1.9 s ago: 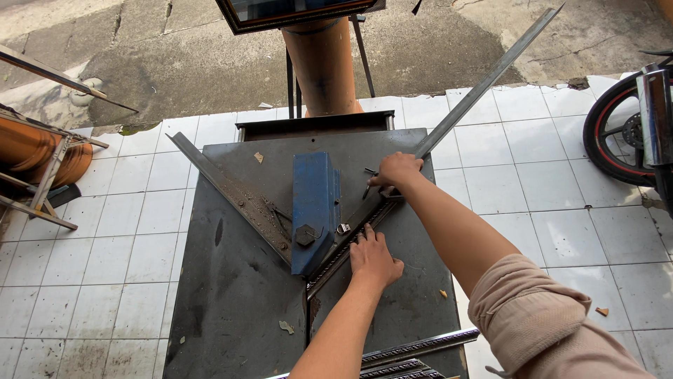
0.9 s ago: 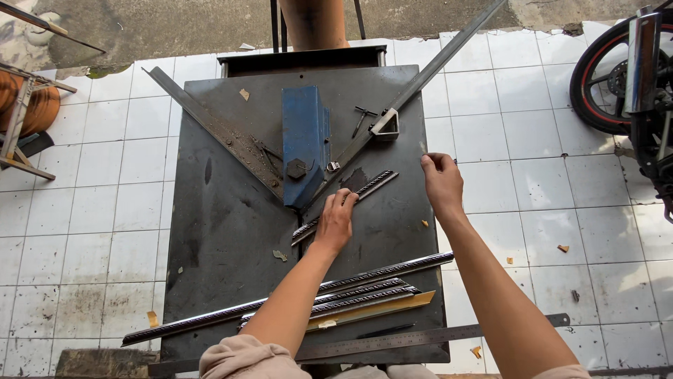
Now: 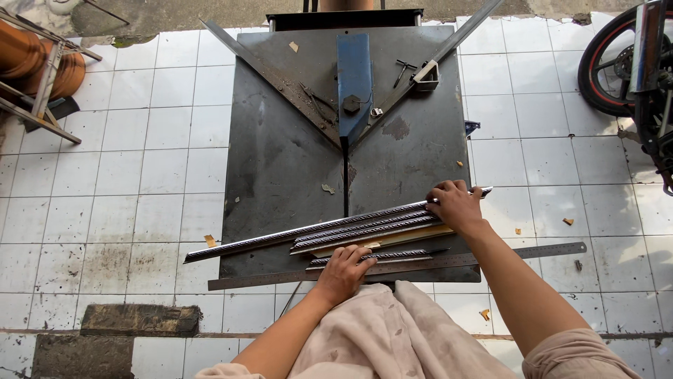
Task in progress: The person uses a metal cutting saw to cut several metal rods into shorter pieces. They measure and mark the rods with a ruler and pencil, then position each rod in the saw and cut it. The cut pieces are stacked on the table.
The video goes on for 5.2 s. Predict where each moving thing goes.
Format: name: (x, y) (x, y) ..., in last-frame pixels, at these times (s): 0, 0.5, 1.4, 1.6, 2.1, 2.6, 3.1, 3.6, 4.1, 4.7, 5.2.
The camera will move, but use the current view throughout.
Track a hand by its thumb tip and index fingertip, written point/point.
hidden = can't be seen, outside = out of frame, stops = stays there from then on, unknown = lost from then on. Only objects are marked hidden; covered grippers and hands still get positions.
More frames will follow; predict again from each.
long patterned silver molding strip: (339, 224) (296, 168) (271, 80) (267, 77) (266, 62) (269, 66) (265, 79) (284, 132) (307, 153) (319, 162) (324, 175)
small silver molding offcut: hidden hidden hidden hidden hidden hidden (400, 156) (484, 113) hidden hidden hidden
left hand: (364, 266)/(372, 259) (312, 223)/(309, 209) (316, 138)/(295, 116) (310, 133)/(289, 112) (311, 118)/(290, 98) (312, 122)/(290, 101) (302, 147)/(295, 122) (332, 188)/(313, 176) (350, 208)/(339, 184) (298, 194)/(299, 177) (321, 203)/(316, 190)
right hand: (428, 205)/(429, 197) (372, 186)/(372, 178) (405, 178)/(405, 164) (406, 180)/(404, 164) (412, 170)/(403, 152) (409, 175)/(403, 156) (403, 169)/(409, 167) (484, 116)/(481, 126) (495, 124)/(489, 128) (431, 156)/(436, 138) (387, 155)/(398, 134)

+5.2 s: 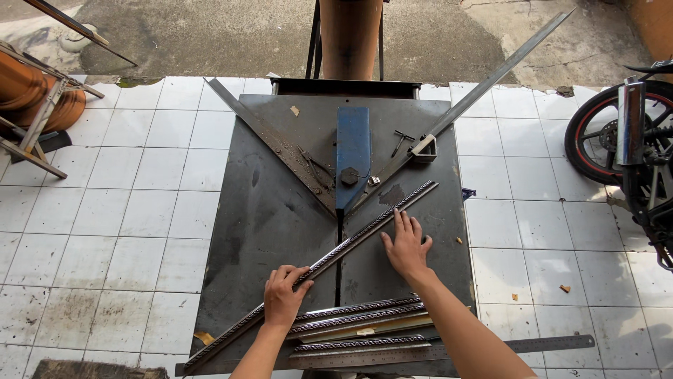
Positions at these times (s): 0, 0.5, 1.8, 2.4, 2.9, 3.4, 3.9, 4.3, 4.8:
long patterned silver molding strip: (316, 270) (308, 257) (306, 254) (225, 309) (241, 296) (242, 292) (246, 287) (244, 289) (241, 291)
short patterned silver molding piece: hidden hidden hidden (375, 243) (377, 231) (368, 193) (365, 184) (360, 205) (261, 125)
left hand: (310, 283)/(305, 268) (302, 267)/(303, 260) (301, 260)/(296, 263) (256, 294)/(260, 274) (275, 301)/(285, 287) (281, 296)/(286, 280) (284, 293)/(288, 278) (281, 296)/(285, 281) (263, 297)/(270, 283)
right hand: (383, 233)/(395, 211) (373, 210)/(382, 192) (382, 216)/(378, 193) (386, 243)/(376, 232) (397, 231)/(389, 211) (378, 193)/(398, 177) (379, 190)/(399, 172) (388, 208)/(386, 189) (304, 167)/(301, 144)

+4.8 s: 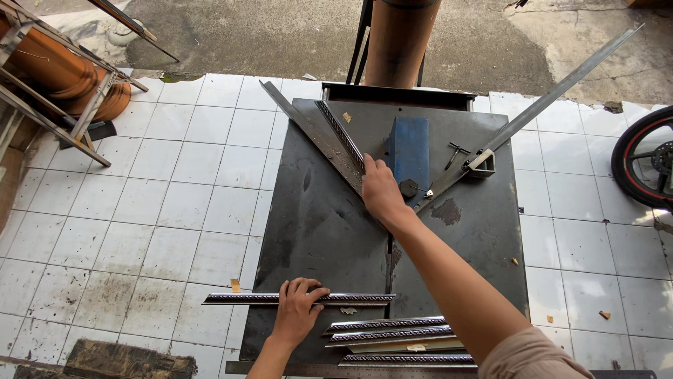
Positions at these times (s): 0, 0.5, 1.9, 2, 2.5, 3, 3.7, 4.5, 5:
long patterned silver molding strip: (299, 299) (319, 250) (352, 168) (352, 164) (349, 195) (336, 224) (370, 266) (396, 274) (399, 270)
short patterned silver molding piece: (345, 140) (346, 163) stops
small silver molding offcut: hidden hidden hidden hidden (398, 251) (462, 285) hidden hidden hidden
left hand: (320, 307)/(327, 294) (330, 260)/(340, 257) (371, 196)/(351, 171) (371, 192)/(351, 167) (370, 222)/(351, 198) (345, 242)/(350, 226) (382, 274)/(383, 264) (405, 280)/(408, 272) (411, 277)/(413, 268)
right hand: (371, 180)/(368, 157) (411, 194)/(407, 182) (464, 251)/(461, 229) (464, 247)/(461, 225) (418, 253)/(426, 249) (467, 284)/(467, 276) (451, 263)/(453, 279) (479, 269)/(470, 277) (474, 255)/(472, 273)

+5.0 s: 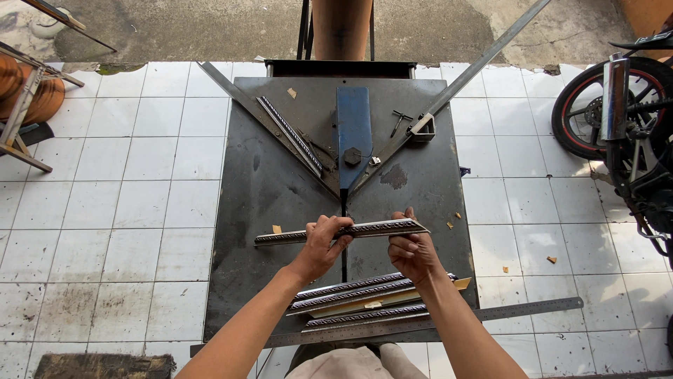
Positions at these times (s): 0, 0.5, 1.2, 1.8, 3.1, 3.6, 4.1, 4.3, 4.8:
long patterned silver molding strip: (342, 232) (348, 234) (376, 239) (379, 249) (405, 261) (353, 260) (370, 266) (381, 257) (346, 220)
left hand: (352, 236)/(354, 227) (363, 228)/(368, 225) (376, 226)/(383, 228) (386, 233)/(389, 233) (412, 258)/(406, 272) (367, 226)/(372, 239) (379, 218)/(391, 229) (396, 218)/(404, 215) (339, 175)/(348, 172)
right hand: (409, 209)/(408, 225) (431, 196)/(422, 196) (445, 205)/(448, 198) (453, 208)/(448, 209) (463, 225)/(461, 236) (553, 252)/(542, 259) (488, 229)/(480, 227) (408, 221)/(406, 221) (472, 233)/(459, 253)

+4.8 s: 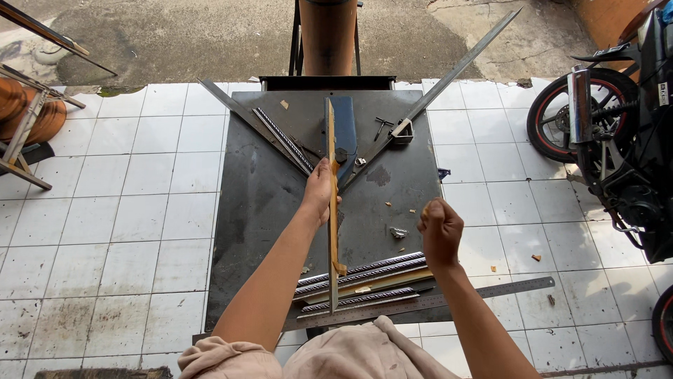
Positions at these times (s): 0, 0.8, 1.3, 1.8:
long patterned silver molding strip: (332, 203) (350, 207) (387, 205) (361, 195)
left hand: (325, 162)/(333, 163) (351, 159)/(361, 162) (390, 204)/(393, 187) (280, 226)/(278, 218)
right hand: (435, 201)/(426, 219) (494, 198)/(490, 189) (390, 225)/(397, 219) (359, 193)/(381, 181)

